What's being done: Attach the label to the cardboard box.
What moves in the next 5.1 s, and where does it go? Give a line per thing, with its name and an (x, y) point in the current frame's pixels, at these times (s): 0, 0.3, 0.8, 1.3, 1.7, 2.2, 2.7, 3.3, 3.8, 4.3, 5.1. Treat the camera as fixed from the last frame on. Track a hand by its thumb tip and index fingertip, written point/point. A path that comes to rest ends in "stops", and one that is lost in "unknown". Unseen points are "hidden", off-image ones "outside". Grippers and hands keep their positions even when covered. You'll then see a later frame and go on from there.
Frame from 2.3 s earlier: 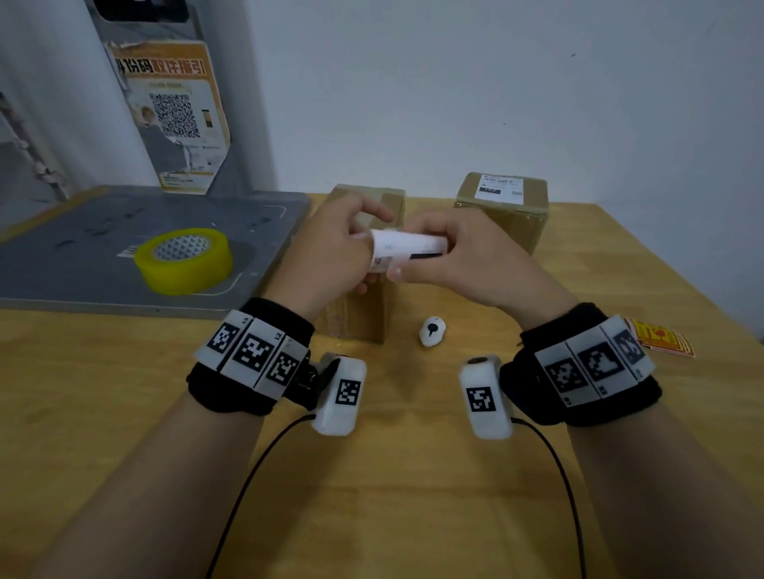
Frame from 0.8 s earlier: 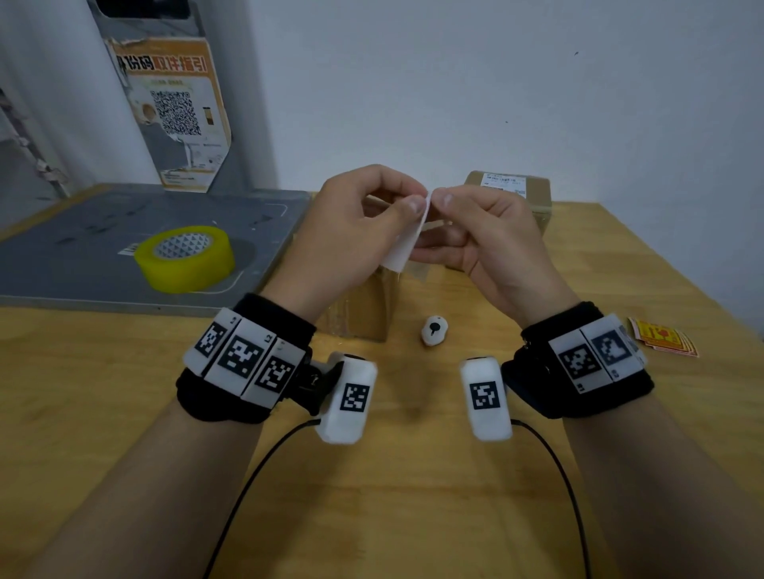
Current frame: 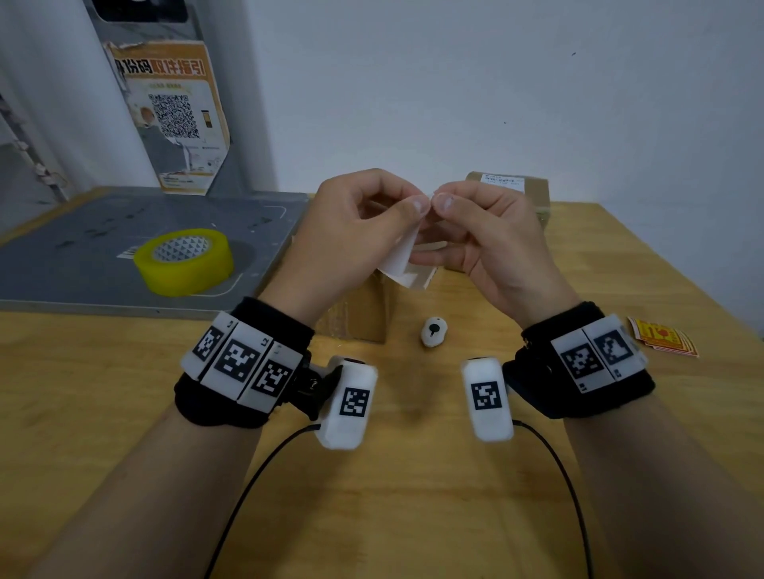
white shipping label: (403, 253) (408, 253) (398, 207) (395, 212) (392, 215) (415, 228) (387, 244) (362, 150) (347, 176) (353, 208) (356, 216)
white label backing paper: hidden hidden (438, 207) (464, 216) (480, 241) (466, 290) stops
left hand: (418, 201)/(424, 209) (418, 201)/(421, 213) (368, 198)/(376, 205) (348, 206)/(373, 196) (334, 198)/(343, 185) (349, 193)/(369, 178) (324, 182)/(351, 173) (284, 154)/(327, 198) (309, 194)/(288, 186) (331, 211)/(313, 212) (342, 227)/(328, 235)
right hand: (433, 203)/(424, 208) (430, 209)/(423, 215) (458, 208)/(459, 211) (493, 209)/(473, 204) (507, 248)/(489, 241) (544, 280)/(556, 275) (428, 253)/(408, 210) (398, 119)/(397, 120) (376, 141)/(380, 162) (371, 188)/(380, 194) (368, 200)/(379, 199)

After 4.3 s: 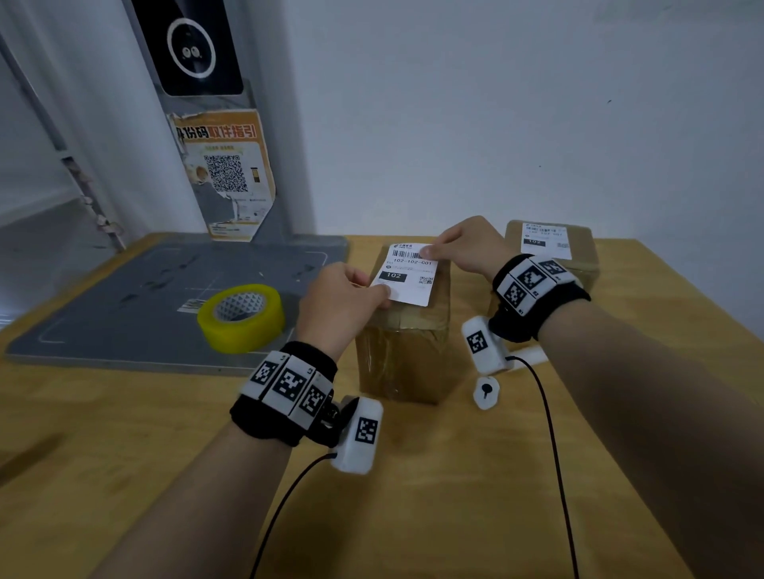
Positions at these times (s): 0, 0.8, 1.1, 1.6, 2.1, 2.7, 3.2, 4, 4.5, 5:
white shipping label: (406, 273) (408, 279) (409, 281) (409, 281) (417, 322) (415, 328) (411, 327) (421, 331) stops
long cardboard box: (405, 328) (405, 328) (405, 328) (404, 326) (421, 365) (417, 367) stops
left hand: (389, 281)/(373, 284) (397, 293)/(384, 300) (397, 292)/(380, 298) (385, 284)/(377, 292) (403, 312)/(380, 310) (382, 312)/(393, 312) (378, 311)/(386, 314) (383, 315)/(398, 328) (386, 317)/(392, 331) (384, 315)/(392, 333)
right hand: (420, 250)/(428, 255) (416, 259)/(427, 259) (415, 261)/(425, 257) (432, 280)/(437, 255) (441, 325)/(437, 293) (426, 296)/(394, 304) (406, 284)/(380, 292) (422, 339)/(384, 365) (434, 295)/(409, 309) (445, 305)/(421, 320)

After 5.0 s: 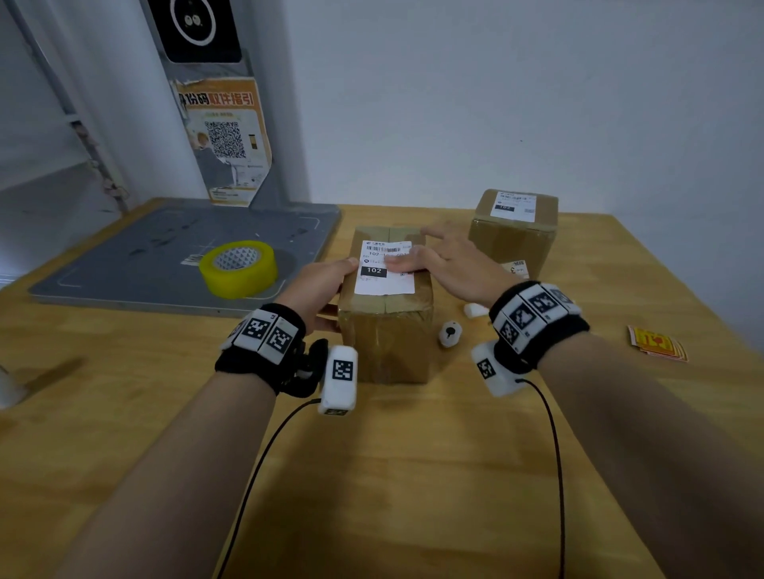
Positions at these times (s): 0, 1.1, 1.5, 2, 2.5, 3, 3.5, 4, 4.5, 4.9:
white shipping label: (384, 267) (392, 261) (391, 226) (371, 231) stops
long cardboard box: (387, 308) (399, 315) (394, 266) (372, 261) stops
yellow and red fragile sticker: hidden hidden hidden hidden (527, 365) (493, 364) (443, 242) (420, 239) (427, 226) (425, 230)
left hand: (358, 258)/(365, 274) (444, 306)/(400, 270) (380, 275)/(399, 244) (459, 258)/(471, 244) (466, 270)/(486, 266) (438, 283)/(459, 279) (430, 238)/(433, 245) (414, 230)/(414, 238) (413, 221)/(426, 227) (413, 223)/(425, 226)
right hand: (409, 249)/(391, 264) (417, 254)/(406, 240) (525, 269)/(508, 269) (546, 326)/(584, 333) (497, 330)/(504, 339) (483, 375)/(511, 362) (442, 241)/(435, 248) (423, 235)/(426, 232) (432, 224)/(430, 223) (427, 226)/(424, 223)

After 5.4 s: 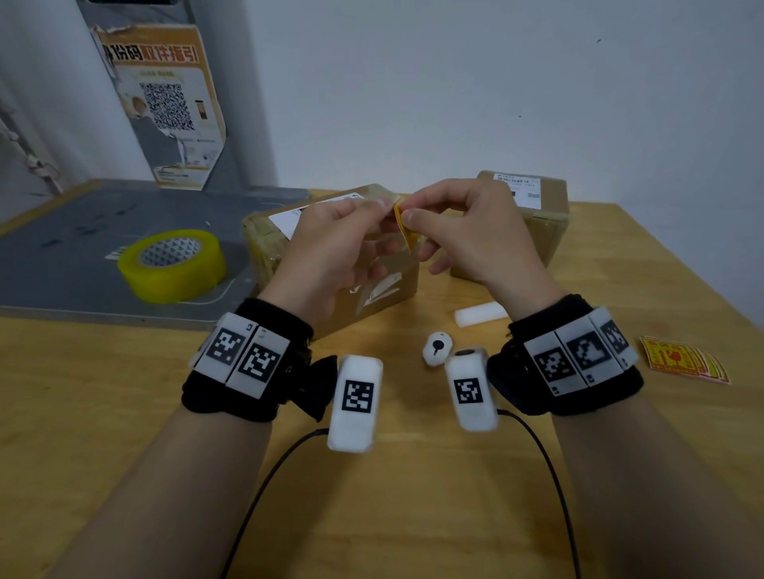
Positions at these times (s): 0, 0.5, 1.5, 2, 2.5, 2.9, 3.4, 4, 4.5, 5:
white shipping label: (306, 212) (306, 212) (306, 212) (306, 212) (306, 212) (306, 212) (306, 212) (335, 213) (344, 207) (346, 206)
long cardboard box: (333, 259) (333, 259) (333, 259) (333, 259) (333, 259) (333, 259) (333, 259) (346, 261) (352, 252) (351, 253)
yellow and red fragile sticker: (402, 222) (398, 227) (419, 212) (487, 197) (447, 212) (411, 234) (381, 253) (377, 257) (350, 258) (357, 256)
small white sticker backing: hidden hidden (394, 213) (459, 263) (533, 360) stops
left hand: (387, 200)/(401, 213) (389, 208)/(401, 222) (371, 214)/(375, 236) (437, 241)/(447, 258) (452, 232)/(444, 230) (412, 251)/(404, 241) (359, 253)/(365, 252) (320, 266)/(316, 225) (308, 241)/(325, 214) (339, 241)/(325, 214)
right hand: (404, 213)/(400, 211) (404, 221)/(400, 219) (431, 196)/(425, 210) (511, 174)/(502, 182) (474, 201)/(482, 180) (403, 218)/(407, 207) (389, 246)/(390, 249) (390, 259)/(389, 260) (361, 257)/(362, 261) (366, 254)/(369, 260)

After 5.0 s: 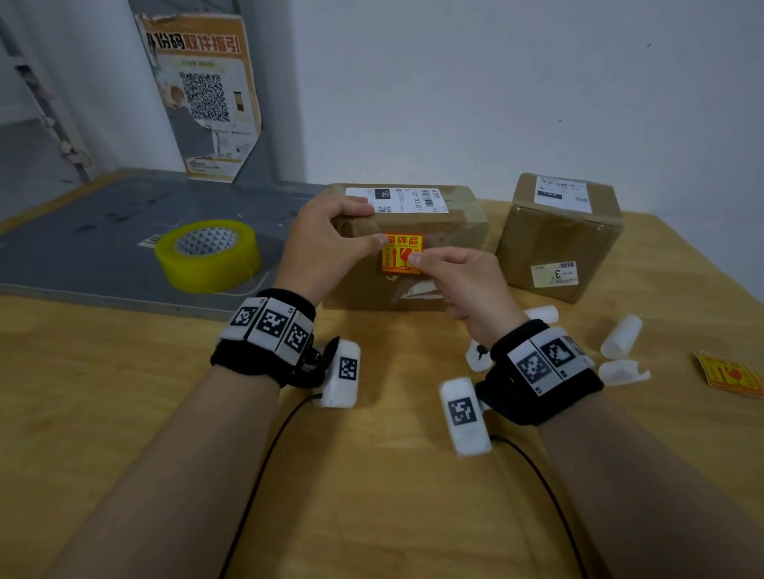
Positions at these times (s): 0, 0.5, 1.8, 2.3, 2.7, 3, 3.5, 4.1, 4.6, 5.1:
yellow and red fragile sticker: (402, 253) (402, 252) (401, 247) (400, 249) (399, 246) (399, 246) (400, 248) (401, 246) (400, 246) (429, 256)
left hand: (386, 236)/(372, 207) (389, 232)/(371, 209) (386, 231)/(372, 211) (397, 232)/(372, 218) (399, 251)/(370, 212) (396, 258)/(369, 212) (402, 227)/(368, 219) (399, 249)/(372, 212) (394, 248)/(369, 211) (388, 241)/(389, 233)
right hand: (413, 251)/(414, 257) (412, 247)/(413, 253) (435, 199)/(434, 199) (407, 224)/(414, 203) (399, 252)/(419, 208) (387, 263)/(424, 208) (397, 237)/(426, 213) (401, 250)/(425, 213) (405, 258)/(425, 209) (436, 228)/(439, 210)

